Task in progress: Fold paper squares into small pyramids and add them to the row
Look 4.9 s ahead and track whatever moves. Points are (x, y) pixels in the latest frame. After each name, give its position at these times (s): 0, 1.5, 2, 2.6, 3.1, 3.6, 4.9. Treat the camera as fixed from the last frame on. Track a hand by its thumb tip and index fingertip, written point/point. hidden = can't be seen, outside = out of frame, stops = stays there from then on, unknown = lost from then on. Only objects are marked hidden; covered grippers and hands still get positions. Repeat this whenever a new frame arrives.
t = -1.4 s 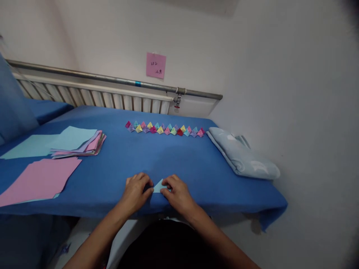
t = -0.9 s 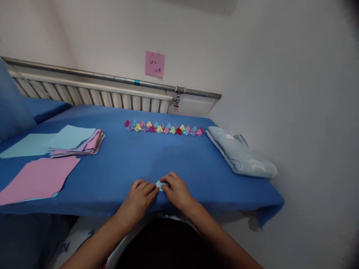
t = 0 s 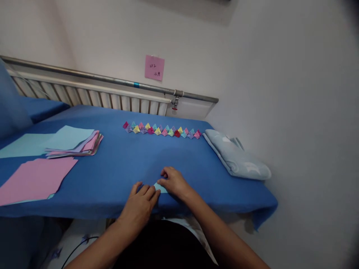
light blue folded paper: (159, 188) (163, 187) (164, 186) (164, 186) (164, 184) (163, 184) (163, 171)
left hand: (150, 197)/(160, 190) (158, 191)/(160, 188) (160, 188)/(162, 186) (160, 188)/(161, 186) (161, 186)/(162, 185) (162, 184)/(162, 186) (158, 174)/(157, 178)
right hand: (158, 180)/(161, 176) (168, 178)/(166, 174) (181, 176)/(179, 173) (179, 178)/(179, 174) (171, 187)/(170, 180) (168, 184)/(168, 176) (165, 174)/(165, 161)

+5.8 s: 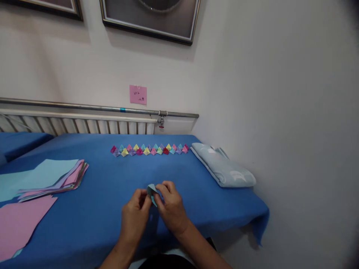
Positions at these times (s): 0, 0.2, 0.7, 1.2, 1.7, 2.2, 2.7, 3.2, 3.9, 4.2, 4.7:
light blue folded paper: (152, 193) (150, 191) (154, 192) (154, 195) (154, 201) (156, 203) (154, 207) (152, 207) (145, 214) stops
left hand: (151, 193)/(151, 195) (152, 193)/(150, 194) (150, 195)/(151, 191) (150, 196)/(153, 192) (146, 197)/(149, 196) (149, 198)/(146, 196) (146, 198)/(145, 197) (145, 195)/(146, 205) (142, 200)/(136, 201) (142, 202)/(137, 201) (142, 207)/(140, 217)
right hand: (157, 192)/(153, 189) (158, 193)/(151, 193) (159, 192)/(154, 191) (159, 194)/(154, 191) (159, 198)/(153, 195) (156, 198)/(155, 197) (153, 203)/(152, 200) (154, 205)/(150, 201) (158, 201)/(151, 203) (144, 219)/(144, 226) (145, 222)/(145, 229)

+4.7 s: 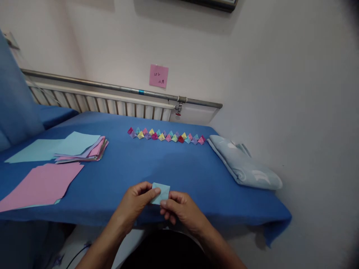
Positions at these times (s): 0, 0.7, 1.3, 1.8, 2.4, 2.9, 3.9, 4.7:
light blue folded paper: (161, 194) (159, 194) (157, 193) (158, 194) (163, 200) (166, 205) stops
left hand: (160, 187)/(157, 195) (162, 192)/(156, 199) (155, 183)/(152, 194) (156, 183)/(152, 192) (153, 186)/(157, 186) (164, 201)/(167, 201) (162, 209)/(165, 207) (160, 207)/(162, 206)
right hand: (161, 201)/(161, 207) (158, 202)/(156, 207) (161, 200)/(163, 209) (160, 199)/(164, 209) (166, 195)/(167, 189) (172, 196)/(167, 199) (172, 210)/(166, 206) (172, 203)/(167, 203)

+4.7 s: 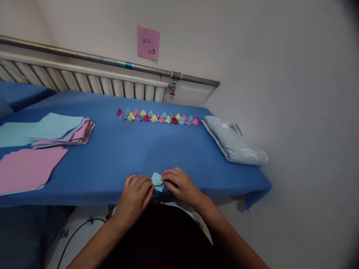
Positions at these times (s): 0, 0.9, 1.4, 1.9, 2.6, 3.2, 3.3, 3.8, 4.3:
left hand: (152, 186)/(155, 185) (151, 185)/(160, 180) (154, 181)/(157, 181) (151, 178)/(150, 183) (151, 178)/(148, 182) (147, 181)/(159, 178) (147, 183)/(160, 179) (142, 191)/(156, 182) (157, 176)/(162, 174)
right hand: (165, 182)/(160, 182) (164, 181)/(161, 181) (164, 176)/(163, 180) (164, 174)/(163, 179) (164, 175)/(164, 178) (166, 175)/(169, 176) (166, 174)/(169, 175) (162, 190)/(157, 179) (164, 189)/(157, 179)

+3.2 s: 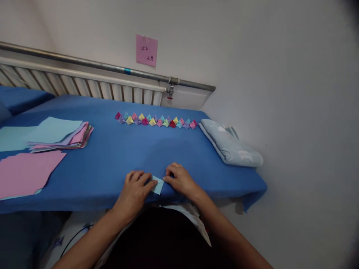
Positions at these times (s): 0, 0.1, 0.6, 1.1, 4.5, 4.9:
light blue folded paper: (158, 185) (158, 185) (155, 186) (155, 189) (151, 160) (148, 160)
left hand: (146, 185)/(157, 181) (146, 187)/(159, 183) (141, 195)/(155, 186) (156, 180)/(160, 178) (152, 163)/(144, 162) (149, 161)/(141, 164)
right hand: (164, 178)/(167, 179) (164, 177)/(167, 178) (160, 194)/(155, 182) (162, 193)/(155, 182) unknown

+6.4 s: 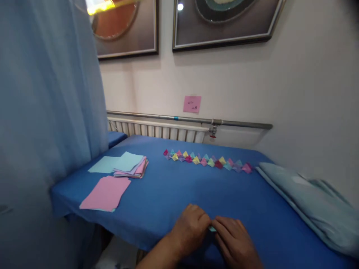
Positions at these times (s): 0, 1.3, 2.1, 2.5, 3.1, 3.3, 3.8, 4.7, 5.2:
light blue folded paper: (213, 229) (211, 239) (212, 240) (213, 242) (213, 241) (214, 240) stops
left hand: (206, 221)/(208, 226) (205, 241)/(209, 243) (203, 239)/(208, 244) (204, 239)/(213, 240) (203, 238)/(212, 243) (204, 240)/(212, 242) (211, 235)/(207, 242) (209, 231)/(205, 236) (209, 232)/(204, 235)
right hand: (217, 229)/(208, 222) (220, 251)/(214, 246) (220, 251)/(214, 244) (223, 256)/(210, 241) (221, 252)/(217, 249) (223, 249)/(219, 250) (220, 241)/(219, 246) (220, 240)/(221, 247) (221, 240)/(223, 249)

